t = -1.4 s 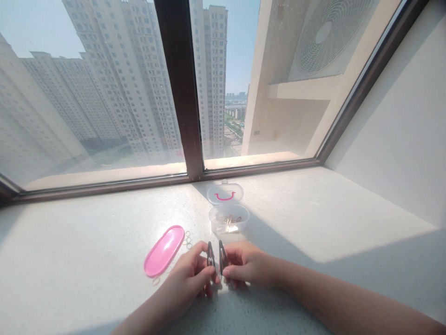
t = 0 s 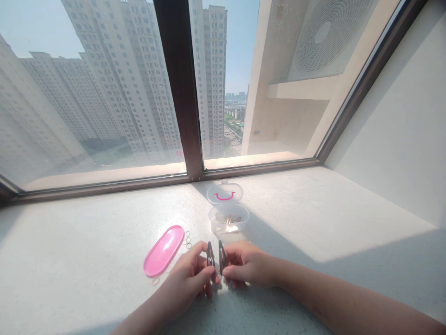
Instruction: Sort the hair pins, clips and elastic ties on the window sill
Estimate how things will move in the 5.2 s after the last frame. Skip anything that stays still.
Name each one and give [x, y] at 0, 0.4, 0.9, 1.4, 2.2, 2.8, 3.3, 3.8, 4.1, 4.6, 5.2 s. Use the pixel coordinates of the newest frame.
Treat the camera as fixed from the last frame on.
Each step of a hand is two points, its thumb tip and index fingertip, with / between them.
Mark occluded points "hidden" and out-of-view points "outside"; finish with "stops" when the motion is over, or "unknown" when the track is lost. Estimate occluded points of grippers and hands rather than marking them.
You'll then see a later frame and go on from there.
dark snap hair clip: [210, 258] [211, 258] [210, 258] [210, 258] [211, 258] [210, 258] [210, 257] [211, 255] [216, 254] [220, 260] [239, 211]
dark snap hair clip: [222, 256] [222, 256] [222, 256] [222, 255] [223, 257] [223, 257] [223, 257] [220, 257] [218, 254] [221, 260] [239, 210]
left hand: [218, 265]/[216, 264] [218, 265]/[216, 265] [218, 266]/[216, 265] [218, 265]/[216, 264] [217, 266]/[217, 264] [217, 266]/[216, 265] [218, 265]/[216, 264] [216, 263]/[215, 266] [217, 263]/[220, 274] [218, 268]/[218, 282] [186, 239]/[189, 234]
right hand: [225, 277]/[219, 277] [224, 277]/[219, 276] [224, 277]/[220, 276] [225, 277]/[219, 276] [226, 278]/[219, 276] [226, 277]/[219, 276] [225, 278]/[218, 276] [223, 276]/[222, 279] [220, 268]/[225, 273] [219, 282]/[219, 260] [248, 214]/[248, 214]

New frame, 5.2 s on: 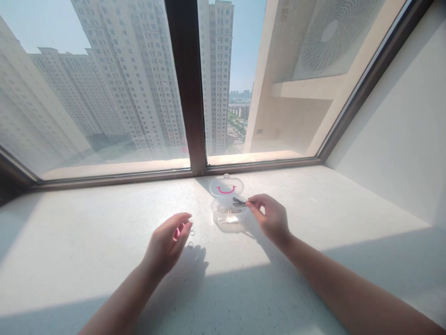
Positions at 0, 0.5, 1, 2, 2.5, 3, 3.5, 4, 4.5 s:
dark snap hair clip: [240, 203] [234, 210] [232, 208] hidden hidden hidden hidden hidden hidden
dark snap hair clip: [240, 202] [234, 209] [233, 209] hidden hidden hidden hidden hidden hidden
pink oval tray: [177, 233] [174, 230] [165, 218] [225, 216] [225, 216] [224, 218] [220, 217] stops
clear plastic box with pink-handled lid: [229, 207] [229, 207] [227, 208] [221, 217] stops
left hand: [190, 225]/[193, 221] [182, 235]/[175, 224] [174, 222]/[170, 208] [225, 227]/[230, 210] [228, 227]/[232, 206] [224, 234]/[232, 205] [199, 204]/[203, 199] [169, 240]/[167, 241] [192, 240]/[197, 236]
right hand: [248, 205]/[248, 205] [241, 210]/[238, 209] [240, 219]/[238, 212] [234, 225]/[229, 204] [235, 221]/[227, 206] [234, 222]/[226, 206] [236, 219]/[231, 201] [241, 216]/[238, 200] [225, 257]/[214, 249]

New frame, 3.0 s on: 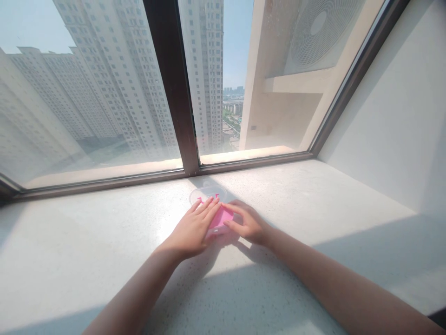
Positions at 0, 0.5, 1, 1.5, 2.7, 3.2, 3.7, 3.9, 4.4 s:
small dark elastic hair tie: [184, 248] [184, 248] [184, 248] [184, 247] [211, 254] [212, 254] [214, 253] stops
left hand: [217, 235]/[224, 205] [190, 207]/[194, 200] [161, 244]/[160, 246] [185, 243]/[190, 238] [207, 259]/[205, 272] [214, 264]/[221, 273] [204, 255]/[210, 261] [206, 257]/[212, 268] [205, 250]/[203, 260]
right hand: [227, 222]/[218, 206] [229, 219]/[223, 201] [233, 216]/[230, 199] [217, 259]/[205, 252] [220, 265]/[212, 266] [220, 267]/[219, 271] [222, 256]/[223, 261] stops

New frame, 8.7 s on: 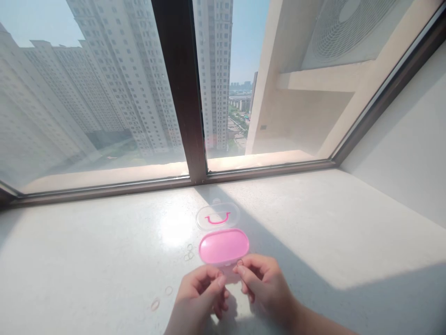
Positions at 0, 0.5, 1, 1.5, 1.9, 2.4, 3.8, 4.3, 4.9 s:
small dark elastic hair tie: [231, 271] [230, 277] [231, 272] [224, 251] [223, 244] [224, 246] [231, 251] stops
left hand: [227, 274]/[224, 289] [230, 281]/[228, 295] [225, 273]/[226, 281] [217, 261]/[217, 268] [214, 254]/[213, 262] [223, 249]/[222, 251] [229, 253]/[225, 264] stops
right hand: [236, 268]/[237, 281] [235, 272]/[238, 284] [235, 267]/[232, 280] [232, 252]/[231, 261] [234, 243]/[233, 252] [230, 241]/[228, 251] [228, 254]/[233, 263] stops

